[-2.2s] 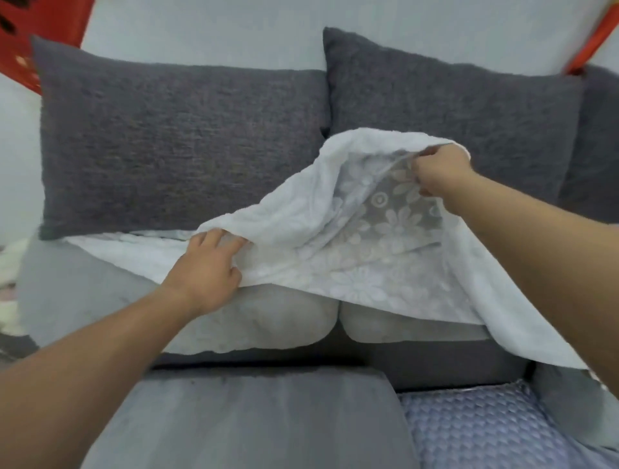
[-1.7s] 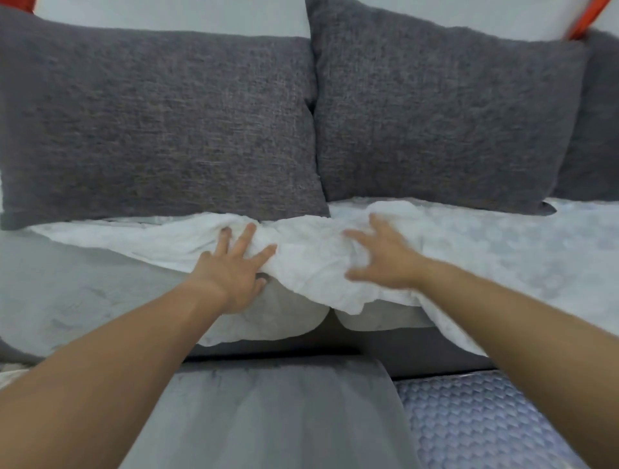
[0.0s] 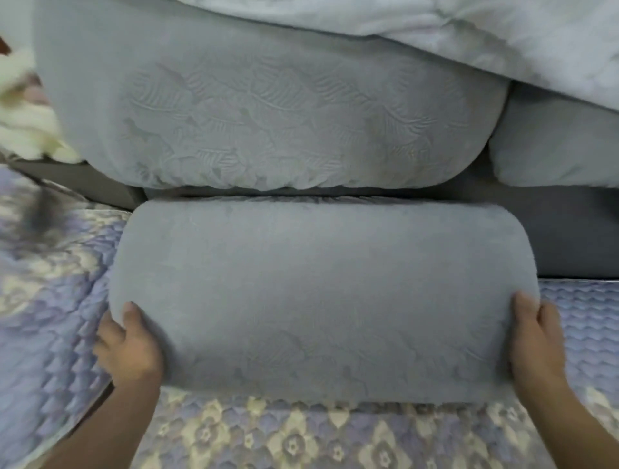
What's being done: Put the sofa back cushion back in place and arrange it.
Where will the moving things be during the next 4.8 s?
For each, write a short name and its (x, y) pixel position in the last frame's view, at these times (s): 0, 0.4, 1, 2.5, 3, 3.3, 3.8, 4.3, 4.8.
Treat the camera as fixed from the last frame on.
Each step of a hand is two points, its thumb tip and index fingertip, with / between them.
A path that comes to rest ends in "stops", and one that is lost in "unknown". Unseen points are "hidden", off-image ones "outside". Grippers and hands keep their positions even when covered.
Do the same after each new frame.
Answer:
light gray back cushion: (324, 300) (298, 281) (265, 256) (162, 296) stops
purple quilted floral armrest cover: (48, 309) (48, 309) (48, 309) outside outside outside outside outside (41, 348)

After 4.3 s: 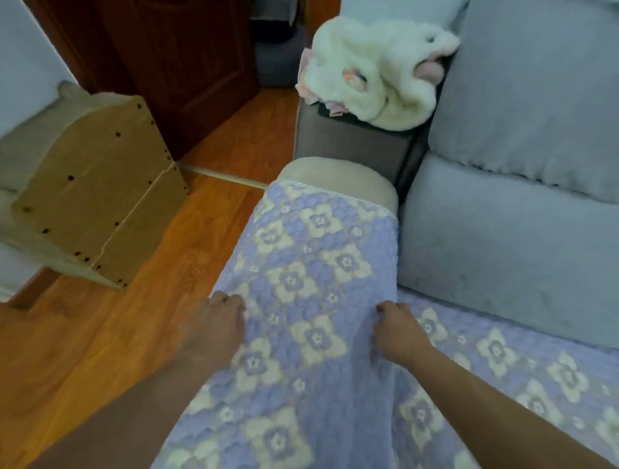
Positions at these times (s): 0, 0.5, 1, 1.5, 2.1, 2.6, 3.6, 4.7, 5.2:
purple quilted floral armrest cover: (305, 329) (333, 273) (337, 238) (336, 238) (330, 249) (326, 269) (307, 357) (301, 373) (292, 359)
left hand: (242, 304)/(242, 306) (297, 191)/(305, 175) (305, 150)/(301, 148) (309, 150)/(306, 152) (325, 155)/(305, 136) (339, 202)/(340, 179) outside outside outside
right hand: (380, 323)/(377, 312) (395, 221)/(396, 225) (405, 157)/(403, 163) (399, 171)/(401, 174) (392, 166)/(412, 157) (368, 223)/(388, 210) outside outside (376, 443)/(343, 459)

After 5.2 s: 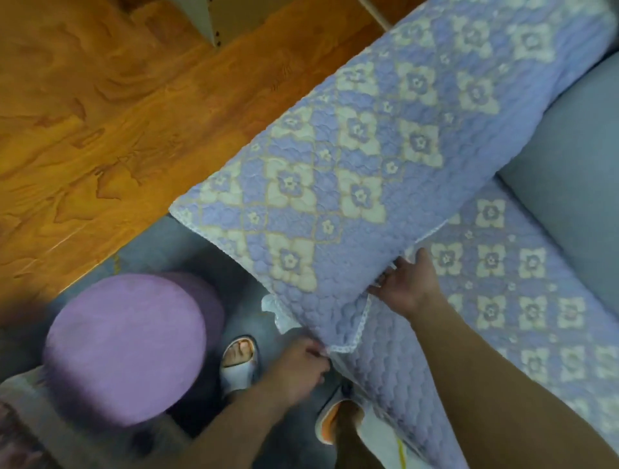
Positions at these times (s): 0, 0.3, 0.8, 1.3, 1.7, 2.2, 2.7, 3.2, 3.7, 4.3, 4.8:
purple quilted floral armrest cover: (372, 160) (375, 165) (348, 163) (343, 167) (337, 167) (345, 173) (349, 174) (352, 179) (353, 173) (374, 150) (403, 125)
left hand: (328, 363)/(331, 353) (386, 331)/(367, 297) (378, 303)/(359, 275) (383, 286)/(353, 267) (385, 267)/(349, 256) (344, 302)/(321, 295) (350, 318)/(335, 293) (331, 299)/(328, 304) (323, 286)/(317, 285) (369, 341)/(371, 353) (437, 157)/(424, 129)
right hand: (422, 241)/(382, 243) (400, 244)/(382, 245) (399, 242)/(393, 227) (393, 250)/(384, 230) (377, 243)/(365, 217) (400, 261)/(377, 251) (359, 270)/(351, 243) (349, 294)/(351, 298) (330, 288)/(320, 269) (436, 253)/(433, 239) (502, 148)/(477, 148)

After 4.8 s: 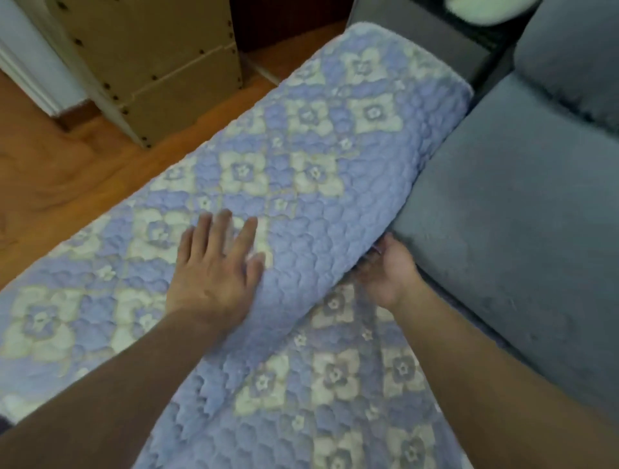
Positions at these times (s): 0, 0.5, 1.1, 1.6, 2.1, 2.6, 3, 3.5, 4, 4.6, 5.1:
light gray back cushion: (522, 237) (522, 237) (554, 235) outside (606, 347) stops
purple quilted floral armrest cover: (251, 213) (244, 211) (256, 205) (260, 195) (276, 187) (280, 176) (290, 188) (310, 191) (297, 201) (281, 227) (268, 211)
left hand: (256, 254)/(248, 220) (256, 254)/(244, 219) (257, 256)/(245, 223) (258, 258)/(244, 237) (355, 293)/(345, 270) (355, 290)/(350, 261) (343, 277)/(338, 261) (362, 293)/(347, 289) (352, 277)/(345, 282) (410, 344)/(384, 293) (360, 314)/(331, 292)
right hand: (371, 225)/(348, 226) (360, 232)/(347, 230) (438, 182)/(436, 182) (576, 281)/(580, 264) (396, 220)/(408, 203) (401, 192)/(402, 192) (450, 221)/(448, 212) (494, 212)/(482, 211) (509, 214)/(502, 202) (473, 244)/(479, 251) (422, 151)/(392, 154)

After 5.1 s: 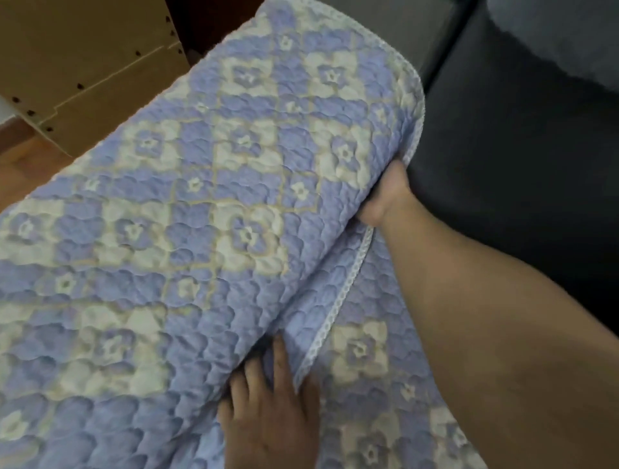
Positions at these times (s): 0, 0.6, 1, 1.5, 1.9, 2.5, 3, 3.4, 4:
purple quilted floral armrest cover: (184, 242) (197, 229) (200, 223) (201, 218) (213, 204) (208, 203) (167, 268) (153, 271) (87, 321)
left hand: (308, 383)/(274, 347) (291, 372)/(258, 375) (334, 296)/(296, 290) (354, 273)/(312, 246) (359, 249)/(329, 256) (343, 249)/(331, 258) outside/(193, 466) outside outside
right hand: (384, 146)/(349, 152) (375, 168)/(350, 174) (347, 228)/(342, 220) (354, 236)/(356, 222) (334, 223)/(334, 206) (342, 214)/(341, 208) (263, 321)/(264, 301) (215, 386)/(204, 345) outside/(166, 408)

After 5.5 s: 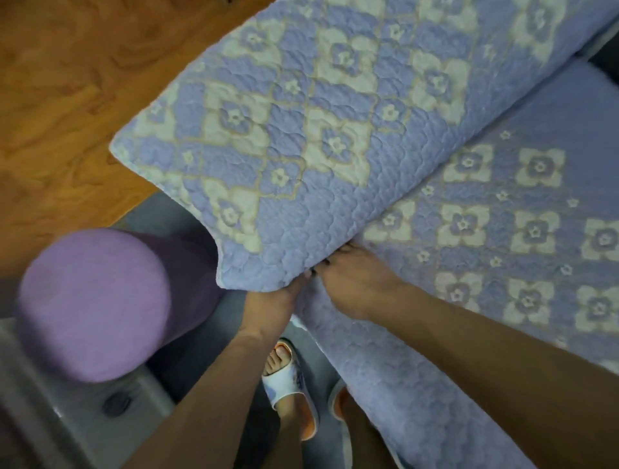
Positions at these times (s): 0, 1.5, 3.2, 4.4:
purple quilted floral armrest cover: (334, 116) (300, 128) (323, 124) hidden
left hand: (308, 271)/(298, 256) (267, 275)/(271, 274) (278, 272)/(277, 266) unknown
right hand: (321, 274)/(305, 239) (318, 285)/(313, 251) (350, 211)/(367, 178) unknown

